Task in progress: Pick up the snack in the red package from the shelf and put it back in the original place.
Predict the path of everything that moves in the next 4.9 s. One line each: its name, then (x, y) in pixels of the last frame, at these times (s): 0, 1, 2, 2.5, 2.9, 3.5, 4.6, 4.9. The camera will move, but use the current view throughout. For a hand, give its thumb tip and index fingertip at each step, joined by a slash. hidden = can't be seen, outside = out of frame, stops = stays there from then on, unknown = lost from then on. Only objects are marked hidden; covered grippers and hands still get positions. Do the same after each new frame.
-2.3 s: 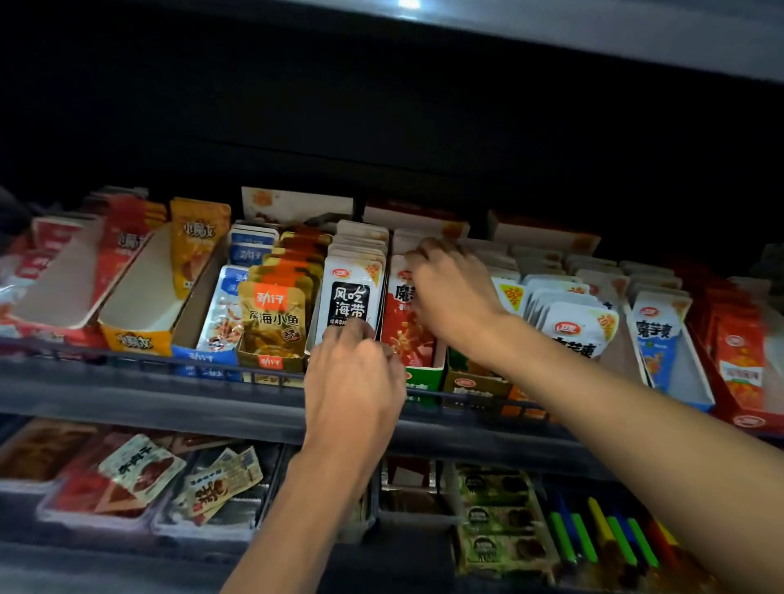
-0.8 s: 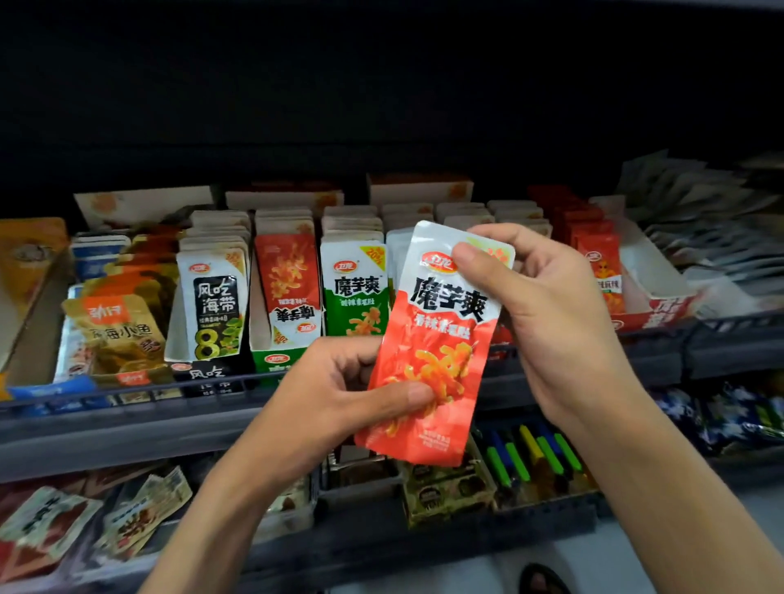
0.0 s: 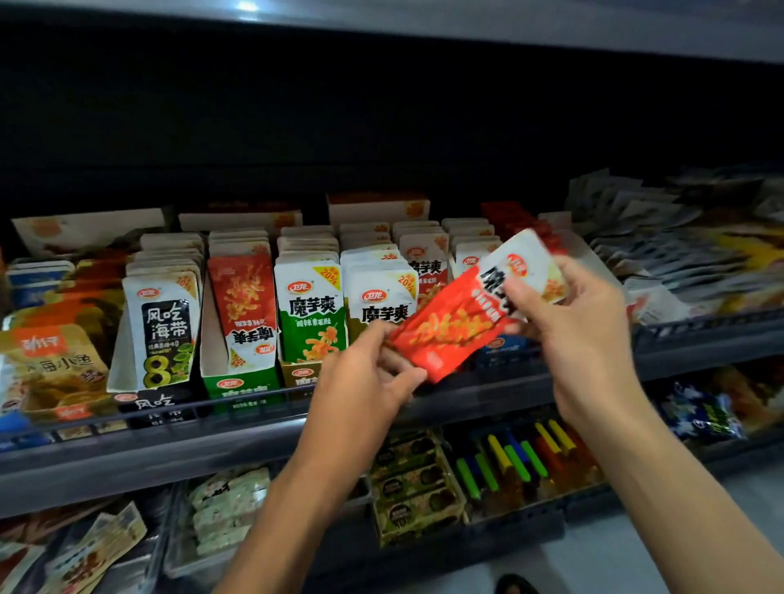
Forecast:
red konjac snack packet: (478, 309) (430, 298) (425, 278) (421, 266) stops
red konjac snack packet: (245, 310) (245, 310) (245, 310) (232, 311) (219, 305) (291, 381) (485, 289) (467, 265)
left hand: (425, 370)/(414, 347) (430, 394)/(419, 360) (270, 343)/(277, 335) (216, 355)/(211, 343) (205, 341)/(151, 301) (226, 301)/(256, 321) (423, 348)/(419, 335) (436, 363)/(424, 327)
right hand: (516, 271)/(517, 267) (453, 284)/(423, 230) (327, 289)/(310, 279) (247, 286)/(223, 256) (219, 265)/(218, 253) (327, 425)/(322, 401) (512, 264)/(508, 266) (488, 241)/(487, 240)

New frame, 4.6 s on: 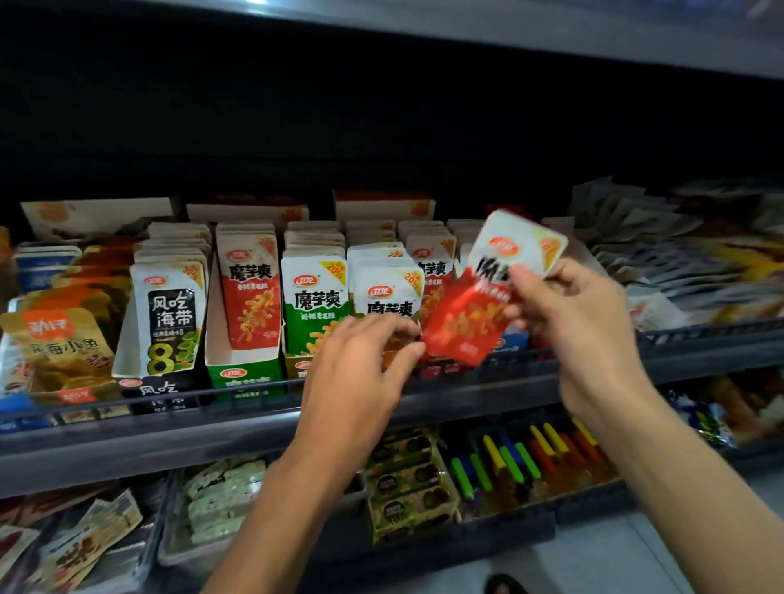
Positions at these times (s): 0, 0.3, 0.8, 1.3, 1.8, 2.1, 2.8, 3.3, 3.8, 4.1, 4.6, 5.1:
red konjac snack packet: (490, 289) (471, 266) (433, 292) (430, 294) (421, 268) (421, 268) (421, 268) (421, 268) (421, 268) (421, 268) (421, 268) hidden
red konjac snack packet: (251, 291) (251, 291) (251, 291) (251, 291) (251, 291) (251, 291) (236, 295) (217, 249) (353, 350) (409, 351) (502, 257) (436, 297)
left hand: (426, 344)/(423, 332) (438, 360)/(427, 325) (416, 359)/(409, 341) (427, 384)/(421, 334) (357, 340)/(361, 331) (223, 342)/(214, 323) (223, 341)/(207, 321) (217, 320)/(150, 274) (316, 359)/(313, 378) (381, 355)/(370, 375) (435, 367)/(429, 329) (415, 370)/(405, 348)
right hand: (517, 265)/(513, 267) (492, 243)/(492, 241) (441, 290)/(433, 237) (453, 299)/(439, 239) (414, 278)/(398, 266) (286, 290)/(272, 257) (251, 268)/(242, 236) (229, 204)/(231, 199) (374, 260)/(372, 280) (421, 298)/(428, 311) (525, 227)/(525, 234) (437, 283)/(439, 243)

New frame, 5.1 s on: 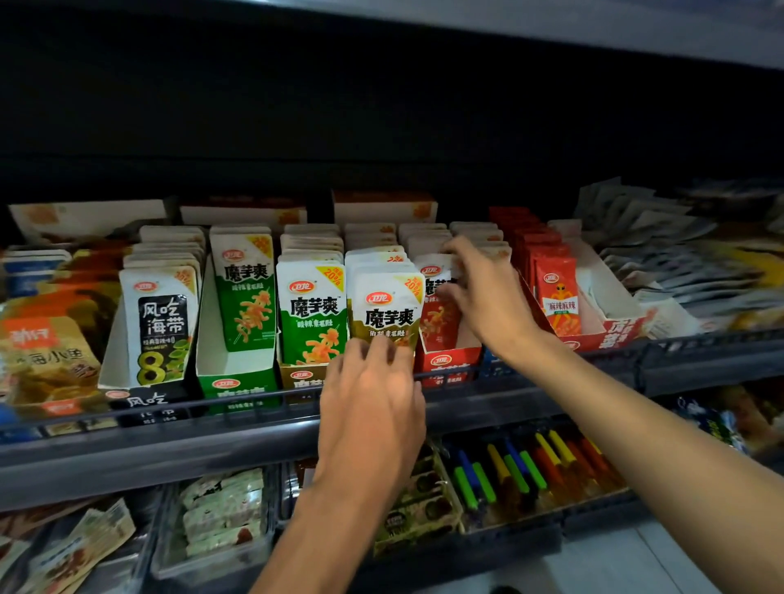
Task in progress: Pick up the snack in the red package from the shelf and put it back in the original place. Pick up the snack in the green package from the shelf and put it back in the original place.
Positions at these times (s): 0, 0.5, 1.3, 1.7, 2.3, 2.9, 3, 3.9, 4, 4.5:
red konjac snack packet: (437, 304) (435, 303) (422, 274) stops
green konjac snack packet: (312, 312) (312, 312) (312, 312) (301, 313) (328, 302) (319, 352) (307, 343) (237, 271) (228, 291) (231, 297)
left hand: (415, 381)/(405, 357) (409, 376)/(402, 351) (281, 369)/(261, 330) (289, 368)/(268, 329) (296, 354)/(292, 355) (289, 380)/(268, 408) (274, 377)/(264, 404) (207, 363)/(195, 341) (211, 367)/(204, 349) (212, 366)/(207, 349)
right hand: (439, 288)/(441, 247) (442, 318)/(433, 243) (331, 331)/(318, 291) (318, 299)/(310, 270) (308, 226)/(324, 187) (322, 271)/(330, 237) (311, 298)/(331, 244) (228, 248)/(241, 226) (225, 262)/(230, 244) (258, 274)/(223, 237)

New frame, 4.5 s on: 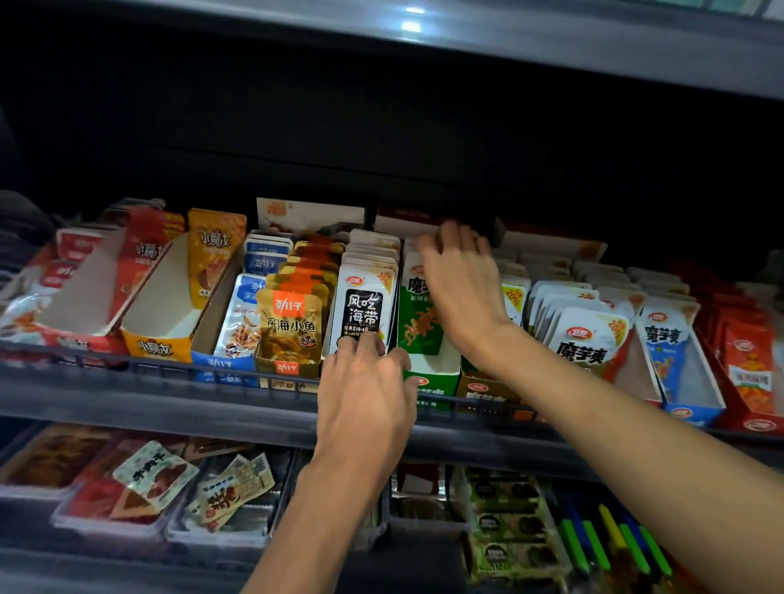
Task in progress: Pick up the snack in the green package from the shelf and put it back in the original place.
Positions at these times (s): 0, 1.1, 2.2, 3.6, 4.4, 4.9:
green konjac snack packet: (513, 301) (494, 335) (583, 371) (415, 310) (424, 305) (424, 305)
blue konjac snack packet: hidden hidden hidden (502, 319) (502, 319) (510, 338)
left hand: (417, 363)/(405, 346) (480, 396)/(474, 345) (544, 406)/(530, 413) (419, 371)/(401, 348) (494, 401)/(481, 344) (496, 400)/(480, 344)
right hand: (447, 288)/(426, 251) (500, 309)/(500, 266) (588, 281)/(569, 303) (446, 311)/(429, 238) (519, 321)/(518, 283) (501, 304)/(506, 293)

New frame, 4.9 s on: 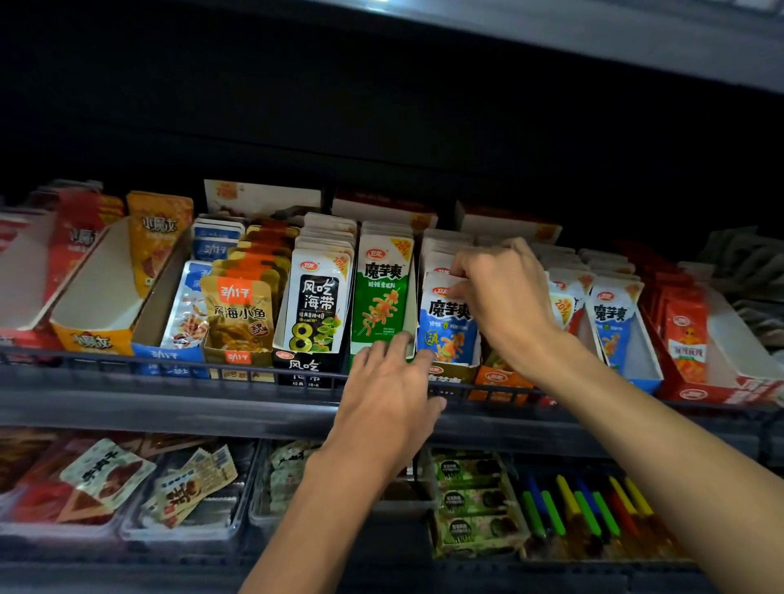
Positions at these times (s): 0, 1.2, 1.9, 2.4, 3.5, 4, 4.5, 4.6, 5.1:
blue konjac snack packet: (447, 318) (641, 392) (729, 355) (701, 307) (637, 329) (625, 322) stops
blue konjac snack packet: hidden (446, 311) (446, 311) (446, 311) (446, 311) (446, 311) (447, 322) (450, 322) (567, 376)
left hand: (449, 381)/(435, 327) (542, 416)/(522, 415) (593, 401)/(577, 368) (598, 437)/(585, 388) (594, 397)/(599, 382) (437, 359)/(425, 342) (436, 346)/(414, 313) (441, 343)/(404, 299) (550, 394)/(524, 402)
right hand: (457, 287)/(461, 276) (578, 288)/(572, 287) (717, 324)/(709, 309) (709, 287)/(748, 254) (633, 326)/(646, 281) (480, 311)/(478, 268) (476, 302)/(471, 288) (471, 284)/(471, 282) (599, 282)/(590, 275)

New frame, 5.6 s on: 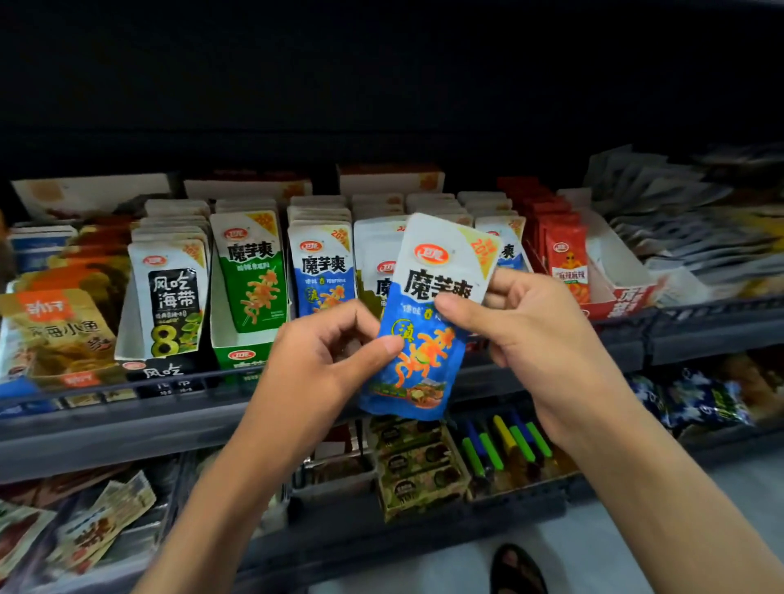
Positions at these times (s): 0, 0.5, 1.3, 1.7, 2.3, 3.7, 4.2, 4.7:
blue konjac snack packet: (428, 317) (598, 225) (502, 256) (495, 258) (499, 245) stops
blue konjac snack packet: (323, 271) (323, 271) (323, 271) (323, 271) (323, 271) (342, 259) (423, 331) (485, 310)
left hand: (405, 348)/(379, 361) (480, 351)/(478, 302) (476, 348)/(463, 296) (470, 352)/(461, 296) (305, 314)/(307, 300) (351, 351)/(338, 317) (412, 420)/(424, 392) (462, 363)/(448, 333)
right hand: (443, 301)/(435, 283) (604, 217)/(607, 213) (477, 266)/(527, 202) (485, 268)/(527, 210) (358, 277)/(340, 248) (360, 189)/(367, 173) (455, 246)/(450, 236) (511, 276)/(505, 277)

